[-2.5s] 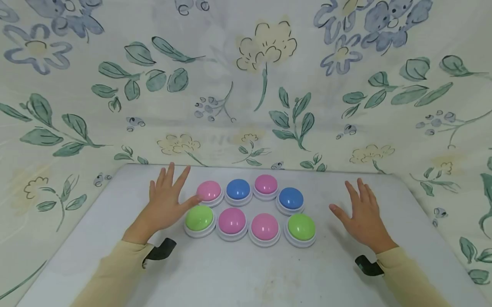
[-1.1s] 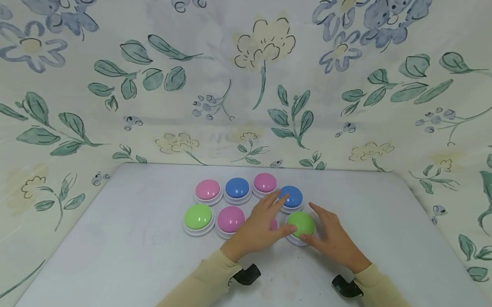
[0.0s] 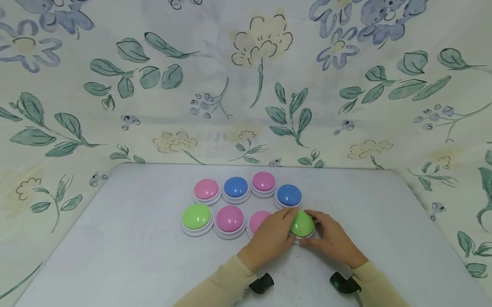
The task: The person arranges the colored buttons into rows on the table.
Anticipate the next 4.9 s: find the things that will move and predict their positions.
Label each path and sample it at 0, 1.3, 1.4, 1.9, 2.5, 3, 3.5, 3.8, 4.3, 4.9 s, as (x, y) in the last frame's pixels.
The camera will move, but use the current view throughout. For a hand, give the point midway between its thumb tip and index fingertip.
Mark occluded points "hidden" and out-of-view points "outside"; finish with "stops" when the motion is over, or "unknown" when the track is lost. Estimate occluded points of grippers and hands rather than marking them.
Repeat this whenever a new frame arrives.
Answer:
green button: (301, 225) (311, 217) (312, 217) (319, 212) (326, 205) (330, 201) (333, 198) (333, 197) stops
left hand: (283, 218) (292, 214) (293, 213) (298, 209) (306, 204) (310, 199) unknown
right hand: (288, 224) (299, 216) (301, 215) (307, 211) (314, 205) (318, 200) (321, 197) (322, 197) (322, 194) (322, 193)

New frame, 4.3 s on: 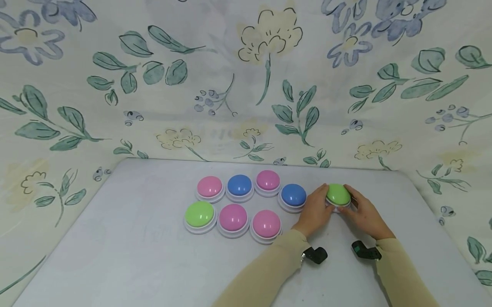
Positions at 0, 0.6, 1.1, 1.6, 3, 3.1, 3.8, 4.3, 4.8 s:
blue button: (293, 197) (293, 197) (293, 197) (293, 197) (294, 197) (294, 197) (295, 197) (298, 194) (303, 192)
left hand: (317, 194) (317, 193) (315, 190) (298, 184) (275, 194) (274, 195) (274, 199) (277, 196) (282, 192)
right hand: (327, 195) (327, 193) (326, 192) (322, 187) (288, 193) (287, 194) (286, 196) (289, 194) (293, 191)

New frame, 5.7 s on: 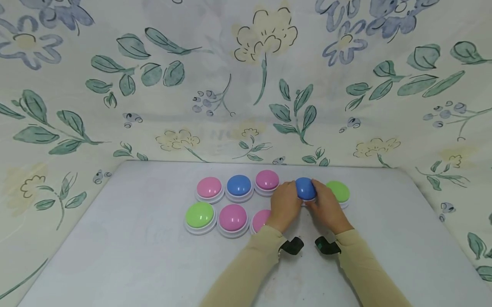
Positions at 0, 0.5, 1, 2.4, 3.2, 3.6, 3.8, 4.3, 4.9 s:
left hand: (285, 192) (286, 192) (285, 192) (259, 170) (250, 174) (251, 176) stops
right hand: (297, 190) (297, 190) (297, 189) (277, 179) (260, 177) stops

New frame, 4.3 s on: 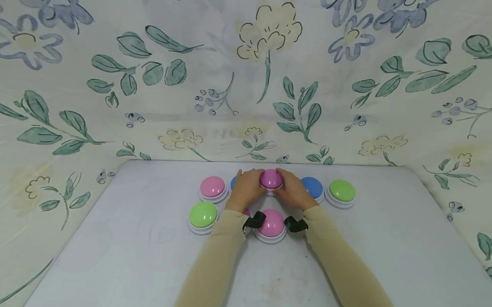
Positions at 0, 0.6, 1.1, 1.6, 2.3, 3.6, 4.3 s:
pink button: (271, 180) (271, 180) (272, 180) (274, 181) (277, 183) stops
left hand: (253, 179) (253, 179) (254, 178) (257, 180) (259, 183) (261, 190) (262, 188)

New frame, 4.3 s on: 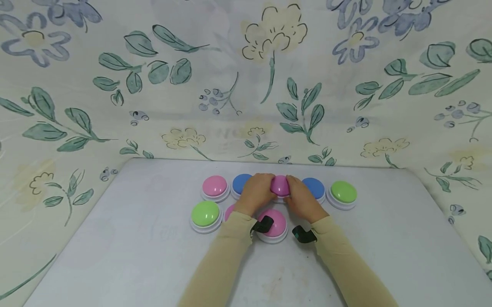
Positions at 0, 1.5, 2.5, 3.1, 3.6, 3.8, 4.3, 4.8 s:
left hand: (264, 188) (230, 179) (229, 183) (229, 187) (230, 187) (231, 187) (234, 186) (235, 188)
right hand: (273, 185) (245, 178) (237, 183) stops

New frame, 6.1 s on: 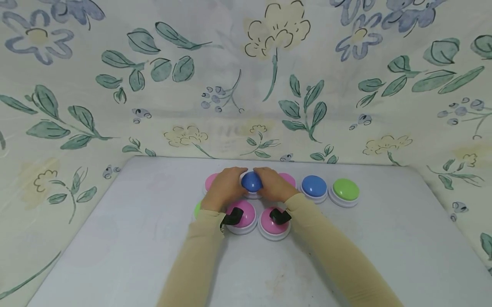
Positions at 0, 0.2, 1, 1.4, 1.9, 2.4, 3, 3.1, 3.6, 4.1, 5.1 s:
pink button: (212, 183) (212, 183) (212, 183) (212, 183) (212, 183) (221, 184) (220, 184) (220, 184) (219, 185) (218, 182) (236, 171)
left hand: (236, 180) (233, 178) (215, 175) (205, 175) (197, 175) (195, 180) (198, 185) (199, 185) (200, 185) (197, 181) (207, 173)
right hand: (244, 179) (241, 177) (229, 172) (219, 174) (211, 178) (208, 180) (209, 183) (209, 183) (209, 183) (207, 180) (217, 172)

